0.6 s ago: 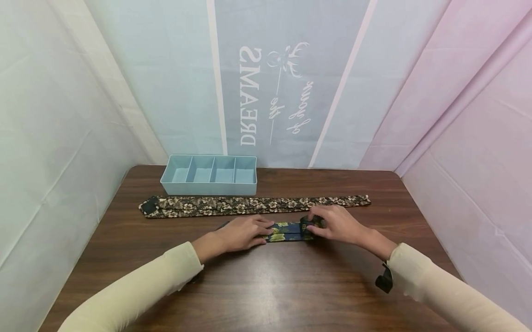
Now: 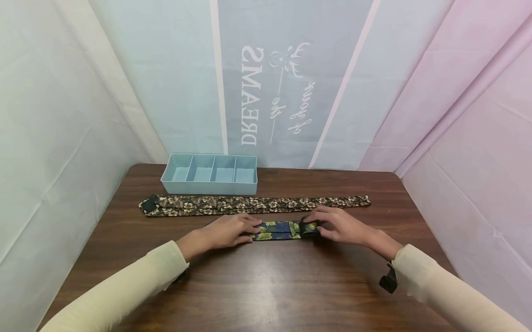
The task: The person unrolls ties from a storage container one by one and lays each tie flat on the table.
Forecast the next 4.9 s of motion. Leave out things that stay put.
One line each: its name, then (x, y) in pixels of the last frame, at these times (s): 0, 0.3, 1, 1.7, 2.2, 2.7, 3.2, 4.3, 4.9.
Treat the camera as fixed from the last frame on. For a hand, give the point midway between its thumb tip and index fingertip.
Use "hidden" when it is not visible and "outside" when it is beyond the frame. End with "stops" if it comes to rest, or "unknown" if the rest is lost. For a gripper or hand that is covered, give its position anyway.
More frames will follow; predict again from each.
navy tie with green flowers: (276, 231) (273, 230) (277, 229) (304, 229) (303, 229) (299, 229) (294, 229) (285, 228) (279, 227)
left hand: (261, 236) (258, 236) (271, 235) (302, 235) (301, 237) (296, 237) (291, 237) (280, 236) (275, 236)
right hand: (315, 227) (320, 225) (322, 222) (325, 228) (330, 227) (326, 228) (326, 226) (330, 221) (336, 220)

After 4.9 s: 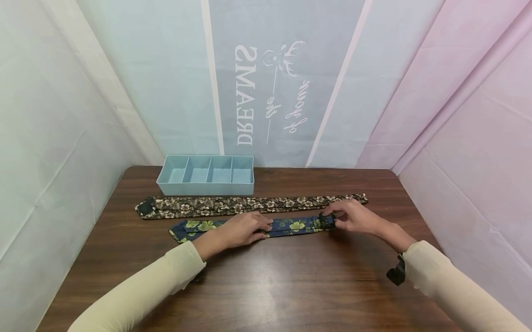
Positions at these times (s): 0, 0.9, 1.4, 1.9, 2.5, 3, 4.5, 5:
navy tie with green flowers: (277, 227) (237, 227) (236, 227) (238, 227) (234, 225) (228, 225) (243, 225) (243, 225)
left hand: (273, 236) (307, 227) (306, 231) (306, 232) (298, 233) (292, 231) (312, 229) (310, 230)
right hand: (334, 219) (329, 220) (332, 223) (338, 220) (346, 219) (345, 220) (348, 220) (352, 218)

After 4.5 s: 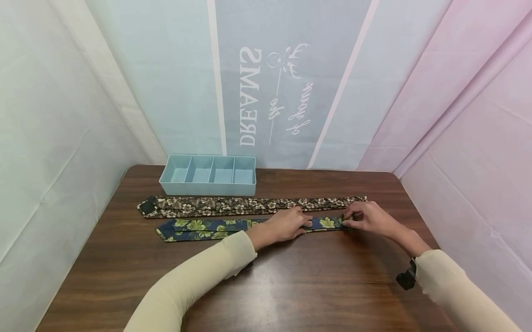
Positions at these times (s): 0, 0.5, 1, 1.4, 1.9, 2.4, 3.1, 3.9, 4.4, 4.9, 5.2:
right hand: (350, 223) (354, 221) (356, 222) (361, 220) (365, 219) (364, 220) (364, 220) (371, 222) stops

